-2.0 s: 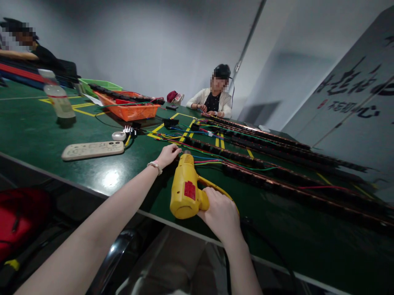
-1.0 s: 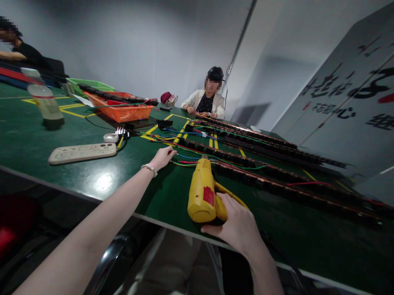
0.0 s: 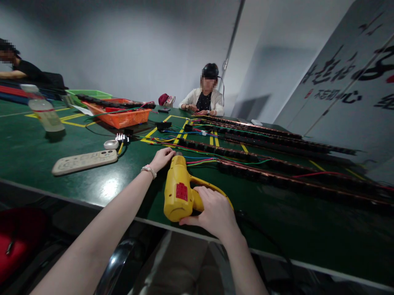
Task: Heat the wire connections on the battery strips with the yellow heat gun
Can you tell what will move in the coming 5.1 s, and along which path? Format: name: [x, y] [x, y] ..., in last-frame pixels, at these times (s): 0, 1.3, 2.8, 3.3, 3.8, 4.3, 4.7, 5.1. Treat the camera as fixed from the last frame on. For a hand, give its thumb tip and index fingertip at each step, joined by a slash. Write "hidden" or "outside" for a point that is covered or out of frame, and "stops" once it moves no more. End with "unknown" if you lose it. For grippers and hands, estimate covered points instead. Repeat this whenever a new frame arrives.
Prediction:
yellow heat gun: [179, 190] [202, 189] [199, 190] [203, 189] [174, 188] [175, 188] [191, 190] [210, 190]
right hand: [178, 223]/[193, 194] [198, 219]/[215, 198] [199, 219]/[213, 196] [200, 218]/[217, 196] [172, 213]/[190, 195] [172, 217]/[190, 191] [191, 219]/[205, 194] [209, 219]/[224, 196]

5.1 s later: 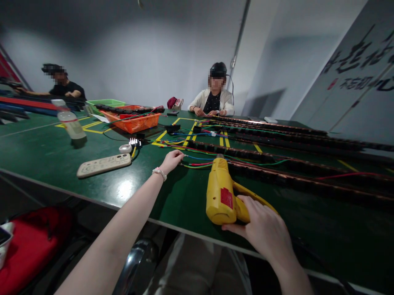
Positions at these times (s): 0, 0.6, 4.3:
yellow heat gun: [222, 193] [192, 192] [252, 214]
black connector block with yellow wire: [141, 137] [141, 137] [155, 145]
left hand: [184, 156]/[183, 158] [184, 155]/[183, 158] [157, 148]/[150, 151]
right hand: [222, 223]/[237, 200] [189, 223]/[209, 197] [256, 246]/[271, 218]

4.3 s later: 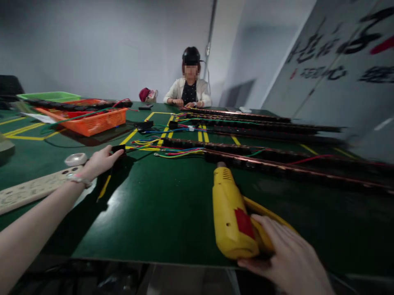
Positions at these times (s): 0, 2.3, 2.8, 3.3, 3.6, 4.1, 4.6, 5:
yellow heat gun: [234, 215] [245, 225] [226, 225] [199, 225] [213, 224] [242, 215] [215, 213] [196, 215]
black connector block with yellow wire: [118, 150] [184, 170] [182, 168] [178, 169] [179, 168] [177, 169] [177, 168] [175, 167]
left hand: [123, 152]/[115, 156] [183, 173]/[188, 162] [182, 171]/[184, 163] [176, 171]/[181, 162] [178, 171]/[181, 163] [180, 171]/[182, 163] [180, 171]/[182, 163] [176, 169]/[179, 161]

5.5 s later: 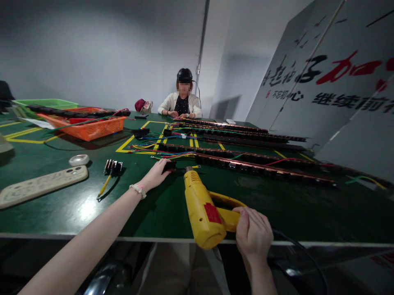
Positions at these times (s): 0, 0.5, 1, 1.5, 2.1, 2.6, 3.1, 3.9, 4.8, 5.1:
yellow heat gun: [204, 211] [219, 207] [197, 206] [181, 209] [211, 207] [214, 204] [183, 210] [190, 210] [207, 204] [190, 206]
right hand: [244, 214]/[234, 212] [256, 215]/[248, 214] [233, 215]/[228, 216] [218, 212]/[212, 213] [248, 212]/[240, 211] [248, 213]/[243, 213] [216, 213]/[213, 217] [209, 230]/[217, 203] [224, 227]/[233, 210] [208, 228]/[217, 211]

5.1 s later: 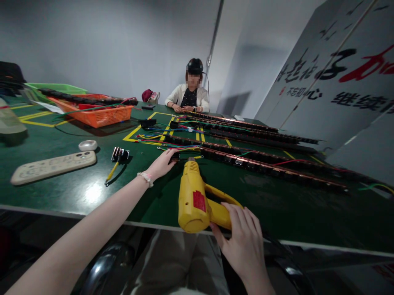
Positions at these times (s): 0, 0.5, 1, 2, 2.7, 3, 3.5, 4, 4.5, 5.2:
yellow heat gun: [193, 198] [186, 200] [212, 196] [179, 199] [199, 197] [210, 193] [195, 195] [173, 199] [187, 198] [207, 193]
right hand: [212, 221]/[222, 205] [206, 221]/[216, 203] [228, 222]/[242, 206] [199, 221]/[210, 206] [219, 217]/[229, 204] [227, 216]/[240, 204] [212, 219]/[225, 207] [193, 220]/[205, 205] [207, 217]/[218, 203] [223, 216]/[236, 205]

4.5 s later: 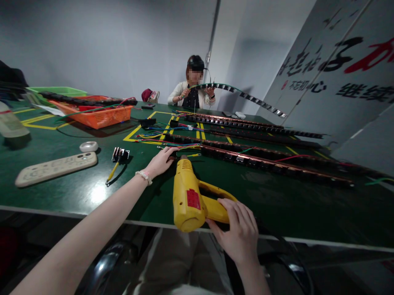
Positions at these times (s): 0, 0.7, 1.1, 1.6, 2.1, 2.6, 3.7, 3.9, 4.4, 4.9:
yellow heat gun: [188, 197] [208, 191] [189, 194] [172, 200] [188, 201] [208, 195] [175, 201] [174, 201] [192, 197] [207, 192]
left hand: [173, 159]/[180, 149] [173, 160]/[180, 150] [173, 159]/[180, 150] [174, 151]/[178, 151] [175, 150]/[178, 152] [175, 151]/[179, 152] [171, 151]/[177, 150] stops
right hand: [208, 215]/[219, 201] [224, 213]/[238, 202] [207, 217]/[221, 205] [193, 222]/[205, 206] [209, 218]/[219, 204] [227, 215]/[237, 200] [197, 219]/[206, 202] [196, 220]/[206, 203] [212, 215]/[221, 201] [225, 214]/[236, 200]

